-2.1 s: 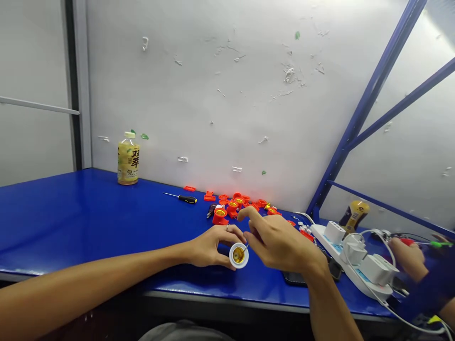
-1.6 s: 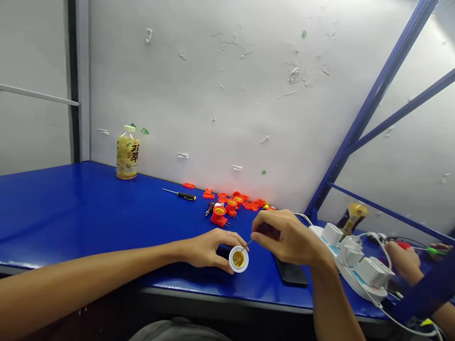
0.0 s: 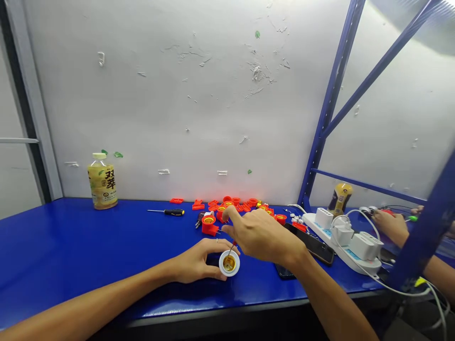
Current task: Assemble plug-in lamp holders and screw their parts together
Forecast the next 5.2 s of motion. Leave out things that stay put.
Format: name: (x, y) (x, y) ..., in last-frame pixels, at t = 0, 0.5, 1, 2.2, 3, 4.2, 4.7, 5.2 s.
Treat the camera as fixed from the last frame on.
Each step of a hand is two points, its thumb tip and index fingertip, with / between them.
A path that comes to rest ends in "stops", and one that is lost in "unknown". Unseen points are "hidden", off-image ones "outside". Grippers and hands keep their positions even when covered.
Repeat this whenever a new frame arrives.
white lamp socket with brass insert: (229, 263) (229, 263) (229, 261) (227, 261) (227, 255) stops
purple-handled screwdriver: (233, 246) (231, 251) (230, 250) (226, 246) (226, 248) (220, 322) (232, 286) (242, 259)
dark plug housing half: (213, 259) (214, 258) (213, 256) hidden hidden hidden (223, 255) (219, 255)
dark plug housing half: (213, 257) (214, 256) (213, 254) hidden hidden hidden (223, 253) (220, 252)
left hand: (229, 284)/(239, 262) (230, 283)/(237, 263) (230, 284)/(236, 264) (230, 280)/(229, 262) (226, 273)/(228, 251) (229, 258)/(230, 248) (229, 259)/(231, 245) (225, 262)/(227, 248)
right hand: (231, 229)/(228, 223) (233, 234)/(225, 226) (225, 239)/(219, 219) (228, 246)/(216, 231) (231, 245)/(216, 230) (234, 248)/(227, 243) outside (257, 299)/(241, 290)

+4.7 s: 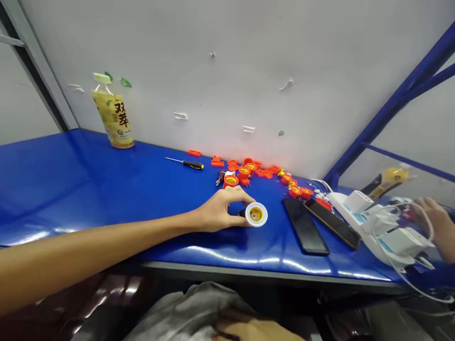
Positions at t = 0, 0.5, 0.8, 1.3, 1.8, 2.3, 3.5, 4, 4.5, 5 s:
white lamp socket with brass insert: (256, 215) (257, 218) (255, 215) (248, 199) (244, 198) (247, 202) (262, 200) (265, 203) stops
purple-handled screwdriver: (261, 251) (274, 227) (280, 214) (283, 193) (269, 189) (277, 192) (286, 196) (295, 199) (305, 205) (290, 198)
left hand: (254, 221)/(256, 208) (252, 224)/(254, 210) (249, 221)/(253, 207) (247, 208)/(247, 193) (247, 206)/(245, 193) (248, 208)/(246, 195) (250, 207)/(254, 189) stops
right hand: outside (284, 266)/(265, 253) (299, 220)/(281, 221) (288, 192)/(283, 203) (265, 191)/(266, 200) (268, 196)/(275, 204) (275, 192)/(284, 209) (279, 199)/(257, 168) (285, 200)/(268, 173) (271, 195)/(257, 177)

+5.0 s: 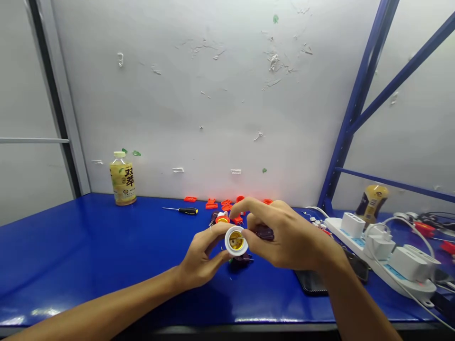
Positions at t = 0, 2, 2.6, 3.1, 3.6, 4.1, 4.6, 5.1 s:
white lamp socket with brass insert: (236, 242) hidden hidden hidden (192, 240) stops
purple-handled screwdriver: (259, 234) hidden (241, 239) (245, 235) (249, 232) (246, 239) stops
dark plug housing half: (240, 260) (240, 260) (240, 260) (255, 235) (229, 231) (229, 236) (236, 245) (239, 245)
dark plug housing half: (240, 259) (240, 259) (240, 259) (254, 231) (235, 226) (233, 231) (239, 238) (240, 238)
green switch with wire: hidden hidden (232, 261) (233, 245) (235, 228) (236, 233) (238, 237) (238, 236)
left hand: (234, 252)/(238, 231) (247, 252)/(245, 259) (216, 250)/(212, 255) (218, 239)/(226, 236) (241, 238)/(242, 218) (238, 244)/(238, 238) (242, 249)/(242, 244) (243, 247)/(242, 244)

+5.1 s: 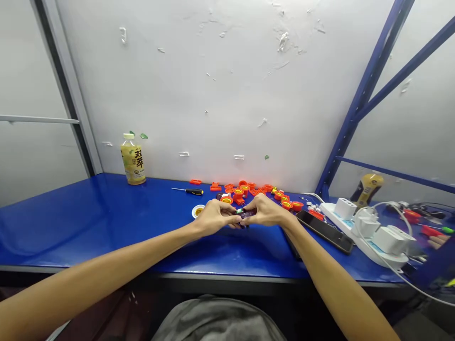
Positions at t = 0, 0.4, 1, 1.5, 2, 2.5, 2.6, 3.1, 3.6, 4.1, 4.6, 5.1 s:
purple-handled screwdriver: (249, 214) (249, 211) hidden hidden hidden hidden hidden hidden hidden hidden (246, 199) (238, 211)
dark plug housing half: (240, 219) (241, 216) (239, 216) (244, 215) (242, 217) (242, 218) (241, 218) (236, 230) stops
dark plug housing half: (241, 214) (243, 211) (242, 212) (248, 211) (245, 212) (245, 214) (246, 215) (251, 216) (245, 209) (245, 210) (240, 212) (231, 214)
green switch with wire: (240, 211) (239, 208) hidden hidden hidden (240, 209) (242, 208) (253, 211) (247, 205) (243, 204) (235, 208) hidden
plug pin with white base and wire: hidden hidden hidden (251, 228) (249, 255) stops
short thin white wire: hidden hidden hidden hidden (249, 234) (253, 244) stops
left hand: (245, 219)/(244, 218) (243, 218)/(245, 214) (248, 224)/(242, 216) (250, 222)/(240, 216) (249, 223)/(239, 217) (246, 220)/(239, 215) (246, 222)/(240, 214) (242, 223)/(239, 222) (241, 218)/(243, 208) (237, 212)/(240, 205) (240, 217)/(241, 205) (229, 216)/(229, 211)
right hand: (242, 223)/(255, 222) (240, 221)/(252, 220) (240, 218)/(251, 225) (243, 214)/(257, 223) (240, 218)/(254, 221) (241, 215)/(253, 218) (243, 215)/(252, 217) (257, 216)/(250, 219) (250, 209)/(239, 202) (246, 202)/(242, 205) (238, 202)/(233, 200) (231, 214)/(237, 215)

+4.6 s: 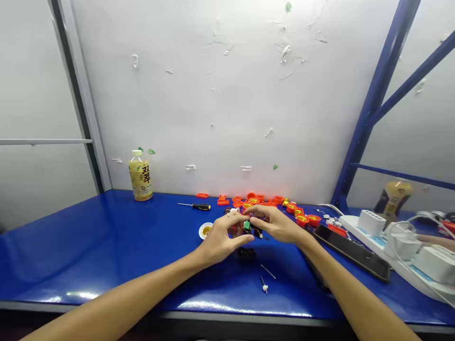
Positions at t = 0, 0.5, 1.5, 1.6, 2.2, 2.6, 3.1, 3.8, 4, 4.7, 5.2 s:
purple-handled screwdriver: (259, 215) (250, 229) hidden hidden (253, 226) hidden hidden (269, 230) (267, 228) (268, 235) (258, 249)
dark plug housing half: (252, 229) (241, 231) (253, 228) (252, 226) (247, 229) (249, 230) (252, 231) (258, 253) (252, 269) stops
green switch with wire: (247, 225) hidden hidden hidden hidden hidden (262, 233) (266, 242) (268, 244) (266, 245) (248, 262)
left hand: (252, 236)/(252, 221) (240, 235)/(240, 230) (245, 232)/(248, 232) (247, 232)/(251, 229) (255, 234)/(258, 230) (259, 241)/(259, 224) (256, 245)/(258, 223) (259, 265)/(261, 246) (254, 280)/(256, 259) (248, 275)/(248, 254) (233, 254)/(223, 255)
right hand: (250, 219)/(243, 216) (242, 233)/(249, 234) (251, 232)/(259, 237) (252, 231)/(260, 236) (249, 230)/(262, 235) (248, 232)/(264, 236) (256, 227)/(276, 227) (262, 239)/(282, 235) (262, 238)/(278, 237) (270, 248)/(266, 242) (256, 263)/(247, 259)

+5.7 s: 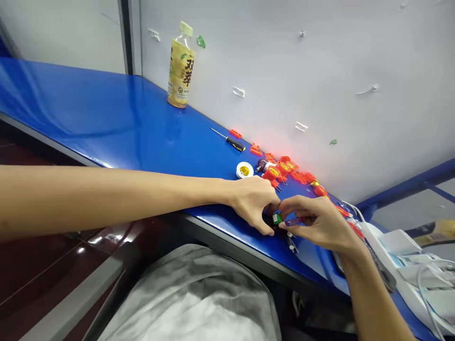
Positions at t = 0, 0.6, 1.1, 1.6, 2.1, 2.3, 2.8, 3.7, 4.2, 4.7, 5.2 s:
left hand: (271, 234)/(267, 218) (266, 228)/(270, 221) (267, 228)/(269, 220) (260, 223)/(270, 221) (273, 234)/(271, 219) (276, 231)/(270, 217) (276, 232)/(267, 215) (264, 223)/(266, 218) (267, 221)/(270, 221) stops
right hand: (283, 223)/(278, 217) (282, 221)/(280, 227) (283, 223)/(281, 229) (283, 225)/(273, 224) (284, 224)/(276, 224) (287, 220)/(278, 220) (284, 219)/(276, 218) (287, 220)/(281, 218) (287, 221)/(279, 220) stops

